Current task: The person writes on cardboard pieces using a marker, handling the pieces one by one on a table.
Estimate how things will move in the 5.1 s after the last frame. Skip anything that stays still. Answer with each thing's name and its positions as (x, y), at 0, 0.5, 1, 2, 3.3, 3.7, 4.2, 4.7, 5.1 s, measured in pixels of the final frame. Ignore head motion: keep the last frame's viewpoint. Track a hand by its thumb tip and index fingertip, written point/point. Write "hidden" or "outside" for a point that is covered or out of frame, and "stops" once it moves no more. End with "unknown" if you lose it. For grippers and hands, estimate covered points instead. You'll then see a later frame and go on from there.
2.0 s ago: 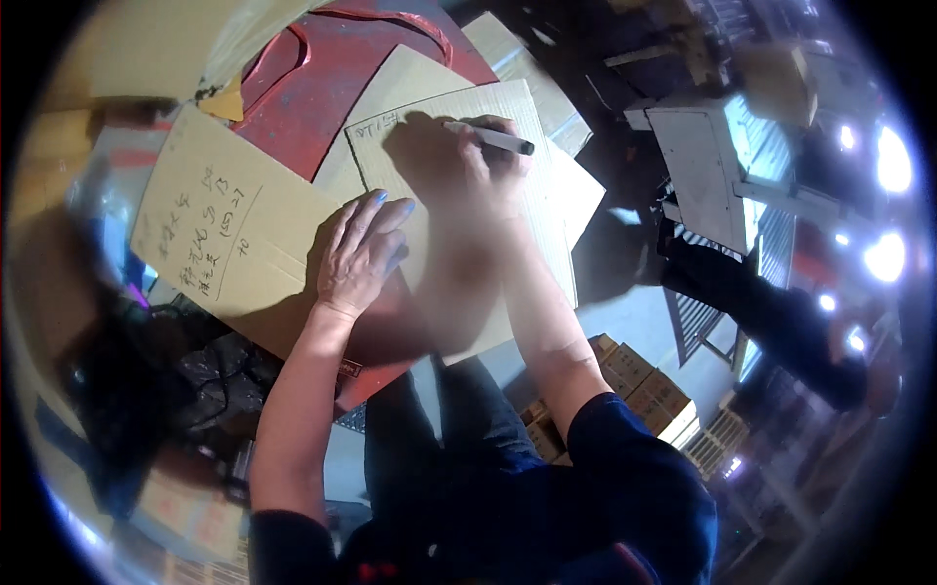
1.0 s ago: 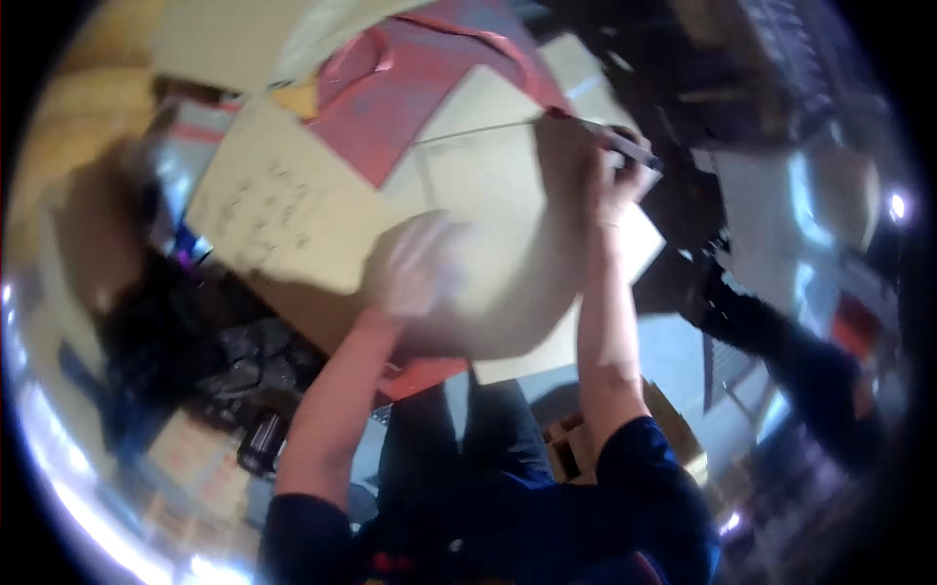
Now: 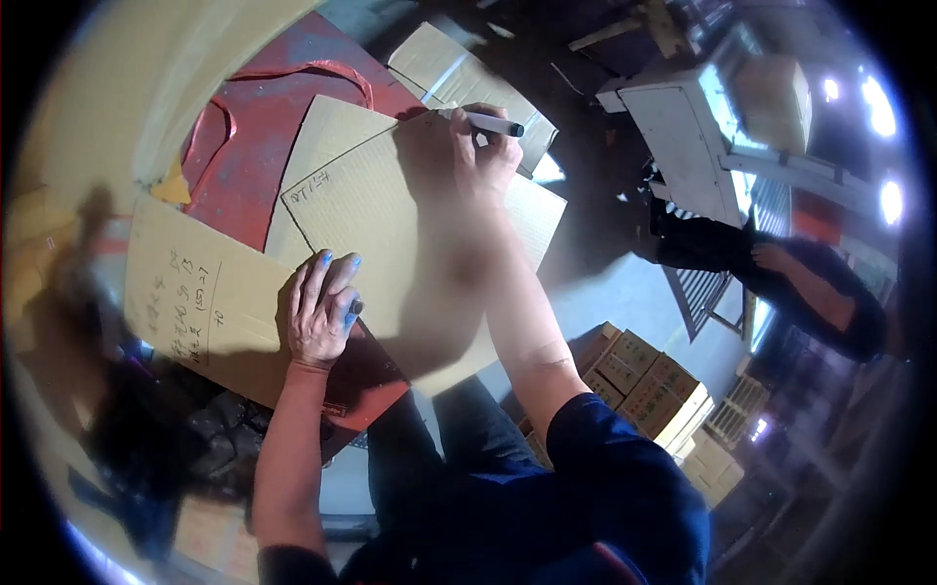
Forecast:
white marker with black end: (485, 123) (494, 123) (518, 129) (402, 179) (416, 178) (416, 177) (416, 174) (426, 172) (438, 176)
right hand: (455, 112)/(472, 112) (468, 111)/(479, 115) (500, 116)/(502, 118) (374, 185)/(381, 171) (385, 177)/(391, 167) (386, 172)/(393, 166) (387, 178)/(394, 165) (393, 165)/(402, 159) (403, 163)/(412, 158)

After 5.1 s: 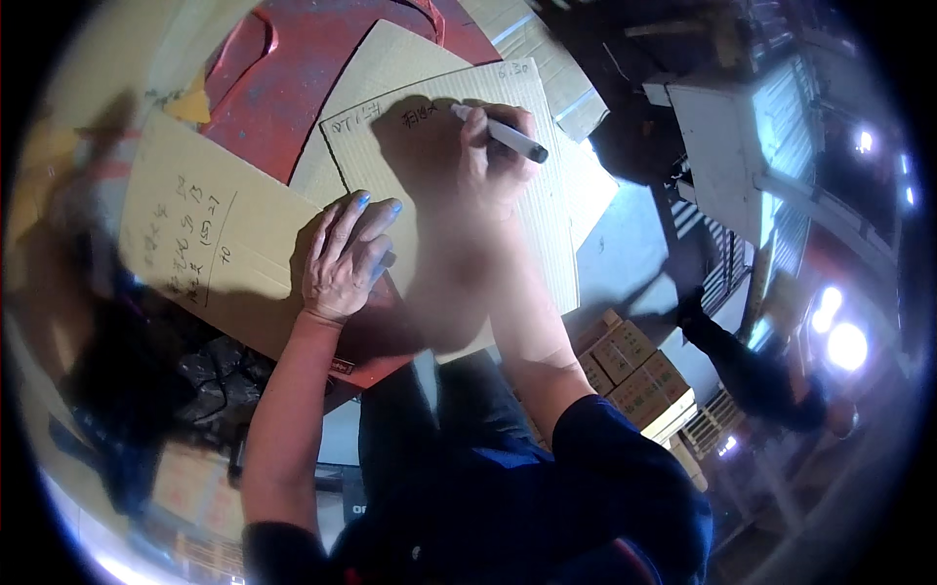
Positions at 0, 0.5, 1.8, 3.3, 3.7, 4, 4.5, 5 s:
white marker with black end: (501, 133) (496, 121) (472, 168) (414, 181) (417, 182) (420, 183) (438, 176) (433, 175)
right hand: (464, 111)/(475, 108) (465, 107)/(475, 108) (464, 159)/(468, 151) (380, 181)/(390, 177) (386, 178)/(396, 171) (386, 177)/(397, 172) (396, 168)/(410, 166) (396, 174)/(409, 165)

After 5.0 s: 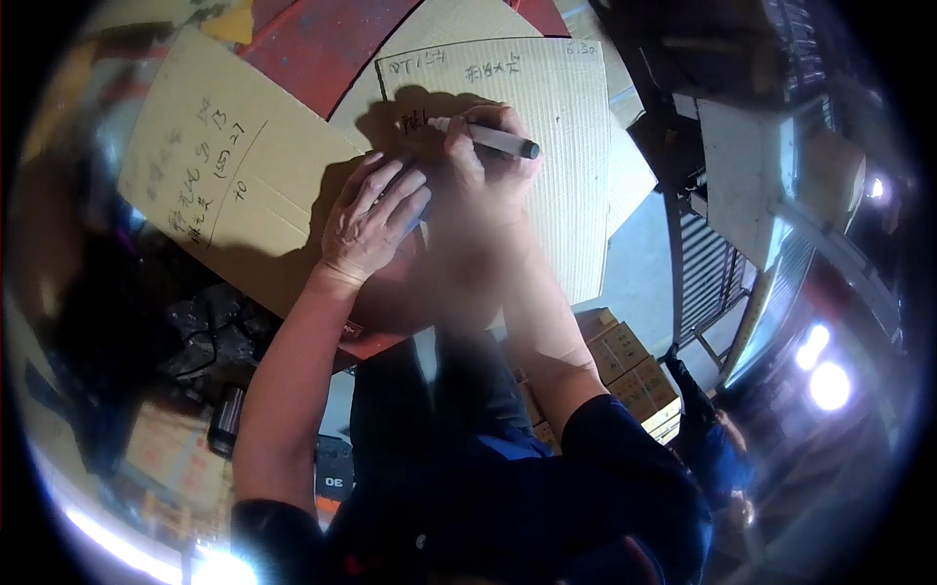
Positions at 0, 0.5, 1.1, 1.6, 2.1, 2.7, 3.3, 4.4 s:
white marker with black end: (486, 136) (488, 138) (491, 135) (547, 126) (519, 129) (525, 126) (495, 170) (477, 136)
right hand: (447, 128)/(463, 122) (450, 127)/(466, 124) (453, 125)/(468, 121) (535, 108)/(535, 113) (495, 114)/(504, 113) (505, 108)/(509, 109) (465, 157)/(477, 155) (448, 125)/(463, 125)

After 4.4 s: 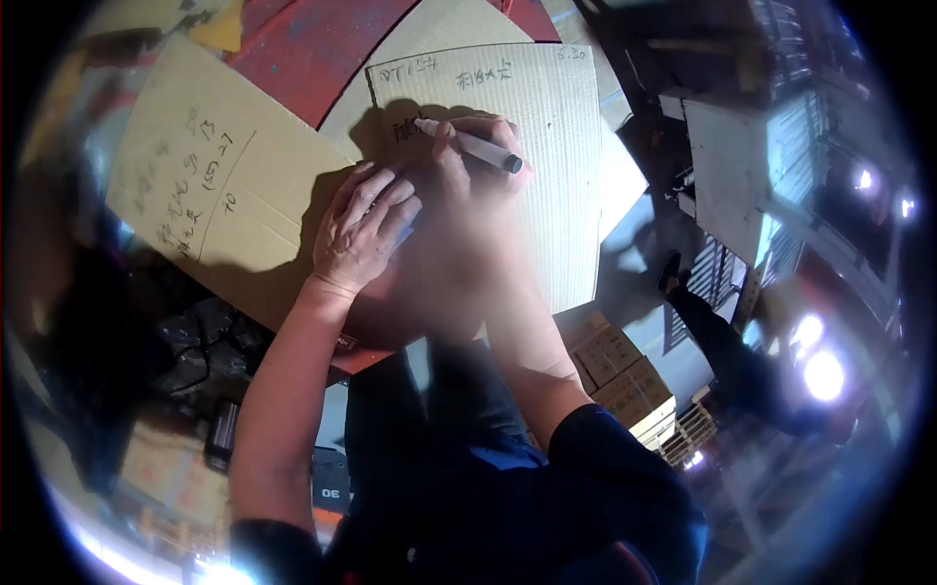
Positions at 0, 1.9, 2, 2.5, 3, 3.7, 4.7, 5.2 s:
white marker with black end: (470, 143) (503, 134) (496, 133) (496, 147) (507, 149) (573, 131) (552, 130) (558, 129)
black marker cap: hidden (414, 222) (412, 223) (408, 227) (407, 229) (402, 232) stops
right hand: (440, 133)/(456, 132) (470, 118)/(482, 120) (467, 118)/(482, 120) (462, 131)/(480, 132) (465, 136)/(481, 133) (549, 113)/(561, 117) (525, 110)/(539, 116) (531, 111)/(543, 114)

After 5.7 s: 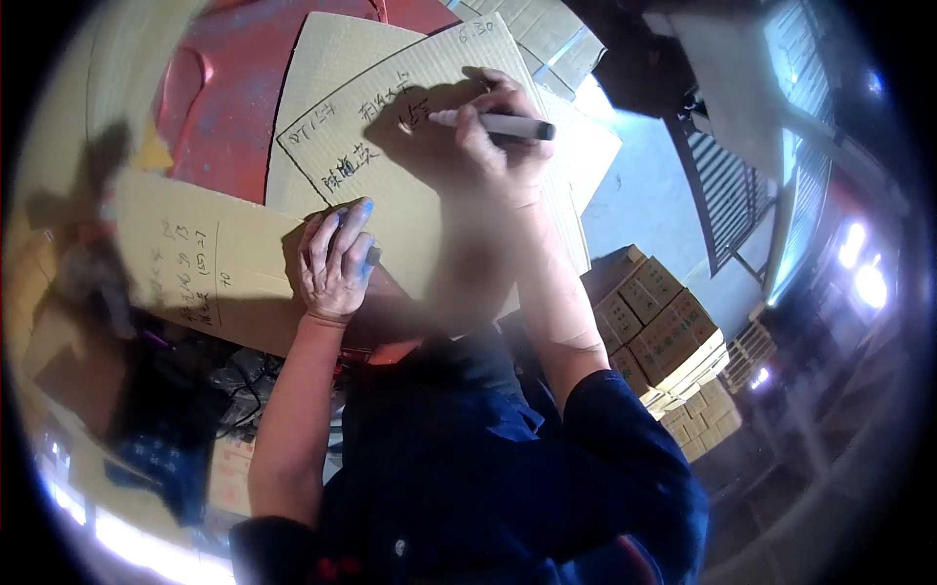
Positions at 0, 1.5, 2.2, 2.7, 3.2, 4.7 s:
white marker with black end: (493, 123) (547, 103) (552, 243) (520, 270) (525, 278) (362, 227)
black marker cap: (372, 256) (372, 253) (378, 227) (317, 234) (260, 242) (352, 271)
left hand: (368, 241)/(365, 235) (368, 239)/(366, 232) (384, 226)/(378, 209) (342, 284)/(326, 278) (270, 241)/(255, 227) (350, 271)/(349, 256)
right hand: (449, 113)/(462, 117) (525, 86)/(531, 88) (561, 232)/(557, 226) (522, 262)/(517, 258) (511, 268)/(506, 269) (400, 292)/(409, 249)

